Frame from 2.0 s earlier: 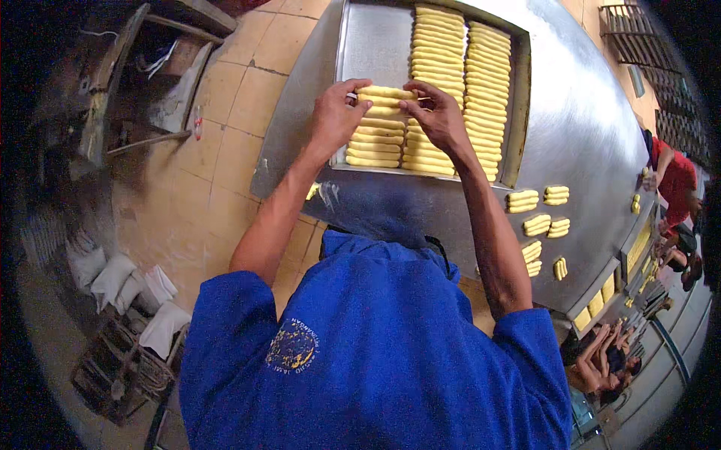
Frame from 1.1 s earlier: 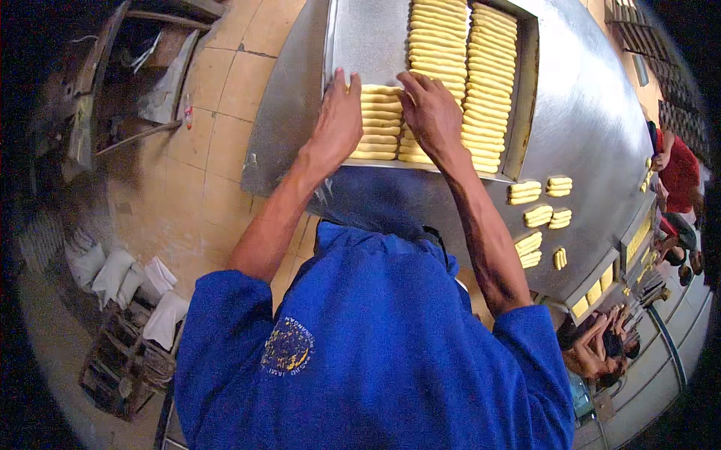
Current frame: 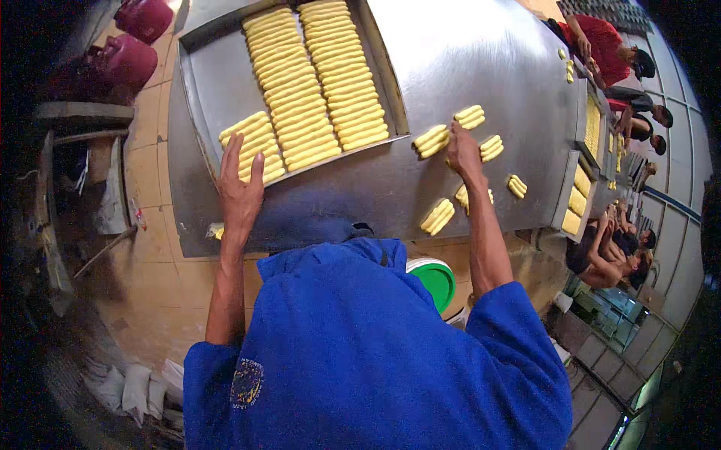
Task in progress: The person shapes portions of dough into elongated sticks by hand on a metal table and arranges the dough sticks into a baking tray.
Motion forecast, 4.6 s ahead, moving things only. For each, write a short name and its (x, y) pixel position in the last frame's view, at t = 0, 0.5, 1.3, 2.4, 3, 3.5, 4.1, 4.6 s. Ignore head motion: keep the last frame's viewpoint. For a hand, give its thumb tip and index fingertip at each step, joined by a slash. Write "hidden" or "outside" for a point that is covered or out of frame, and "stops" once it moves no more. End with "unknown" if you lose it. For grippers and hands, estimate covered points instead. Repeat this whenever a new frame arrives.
bunch of three yellow dough sticks: (431, 141) (431, 144) (232, 107) (241, 111) stops
bunch of three yellow dough sticks: (470, 117) (470, 117) (470, 117) (470, 117) (470, 117) (470, 117) (468, 120) (356, 115)
left hand: (258, 155)/(238, 134) (281, 180)/(275, 169) (224, 112)/(210, 95) (235, 128)/(216, 121) (231, 118)/(219, 106) (260, 114)/(239, 96) (262, 156)/(250, 141) (333, 130)/(323, 107)
right hand: (450, 129)/(452, 124) (441, 134)/(447, 134) (249, 93)/(251, 83) (277, 130)/(269, 109) (292, 147)/(276, 122) (482, 122)/(484, 117) (475, 112)/(480, 111) (384, 101)/(380, 78)

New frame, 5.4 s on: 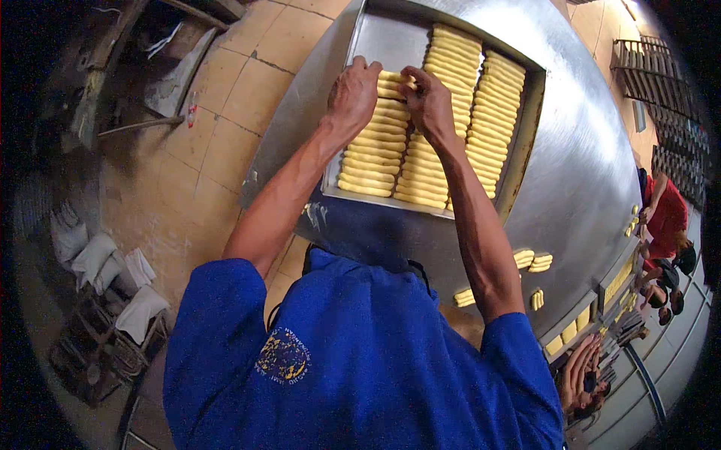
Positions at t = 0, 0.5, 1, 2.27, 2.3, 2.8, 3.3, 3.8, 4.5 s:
bunch of three yellow dough sticks: (523, 259) (523, 259) (523, 259) (516, 259) (515, 259) (503, 242) (401, 65) (395, 67) (393, 75)
left hand: (370, 79)/(377, 67) (367, 94)/(371, 82) (358, 77)/(364, 79) (385, 147)/(382, 126) (385, 149)/(382, 129) (456, 213)/(457, 189) (381, 67)/(380, 49) (373, 61)/(381, 48) (387, 102)/(372, 72)
right hand: (405, 90)/(404, 73) (401, 96)/(405, 83) (400, 130)/(408, 104) (526, 250)/(527, 250) (525, 252)/(527, 254) (515, 245)/(521, 239) (422, 67)/(425, 54) (403, 69)/(407, 56) (400, 113)/(410, 86)

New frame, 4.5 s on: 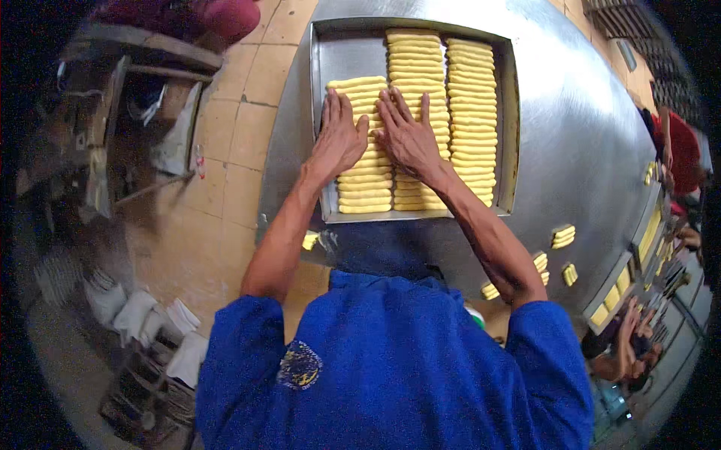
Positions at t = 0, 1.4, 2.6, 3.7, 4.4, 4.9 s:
bunch of three yellow dough sticks: (540, 262) (527, 260) (363, 76) (357, 69) stops
left hand: (363, 121)/(342, 97) (380, 170)/(367, 141) (344, 82)/(339, 62) (349, 91)/(330, 69) (358, 80)/(335, 56) (400, 103)/(380, 73)
right hand: (379, 128)/(381, 100) (539, 253)/(545, 246) (387, 74)/(390, 57) (374, 98)/(376, 71) (408, 106)/(408, 78) (568, 243)/(571, 238)

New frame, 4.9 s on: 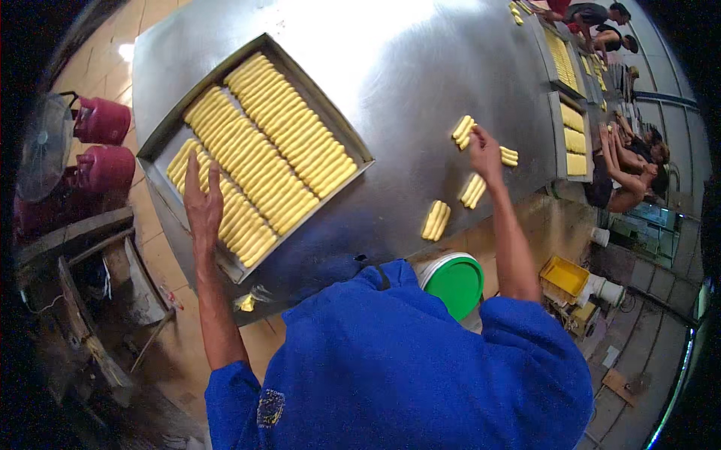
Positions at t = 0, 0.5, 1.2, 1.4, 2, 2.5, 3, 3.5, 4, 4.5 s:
bunch of three yellow dough sticks: (463, 132) (457, 133) (341, 136) (226, 162) (174, 144) (182, 143) (178, 151) stops
left hand: (213, 163)/(194, 153) (267, 230)/(250, 218) (315, 169)/(297, 136) (211, 183)/(204, 168) (161, 153)/(156, 150) (167, 156)/(165, 151) (173, 168)/(167, 162) (168, 160)/(168, 151) (193, 162)/(165, 155) (220, 199)/(206, 187)
right hand: (471, 134)/(472, 127) (461, 119)/(464, 116) (360, 116)/(353, 101) (233, 146)/(232, 129) (184, 127)/(180, 120) (187, 134)/(181, 125) (189, 133)/(177, 121) (192, 127)/(180, 126) (210, 150)/(189, 142) (502, 177)/(500, 173)

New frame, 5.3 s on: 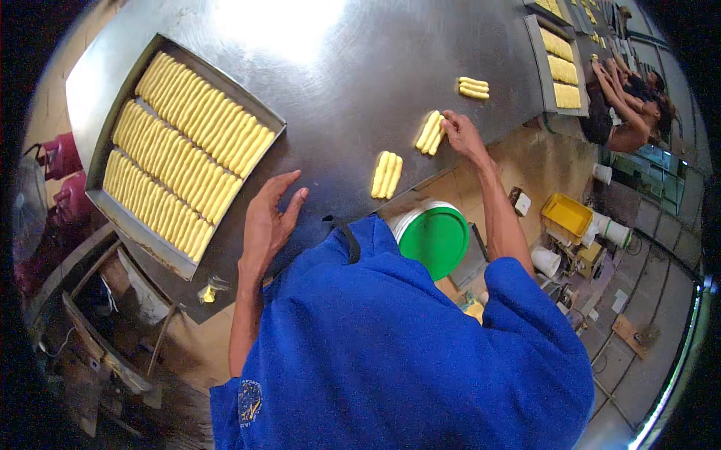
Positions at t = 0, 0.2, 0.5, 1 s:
left hand: (303, 193)/(297, 174) (312, 187)/(305, 167) (327, 179)/(321, 163) (439, 122)/(443, 116)
right hand: (443, 120)/(445, 113) (438, 126)/(441, 122) (443, 128)/(445, 122) (456, 140)/(458, 133)

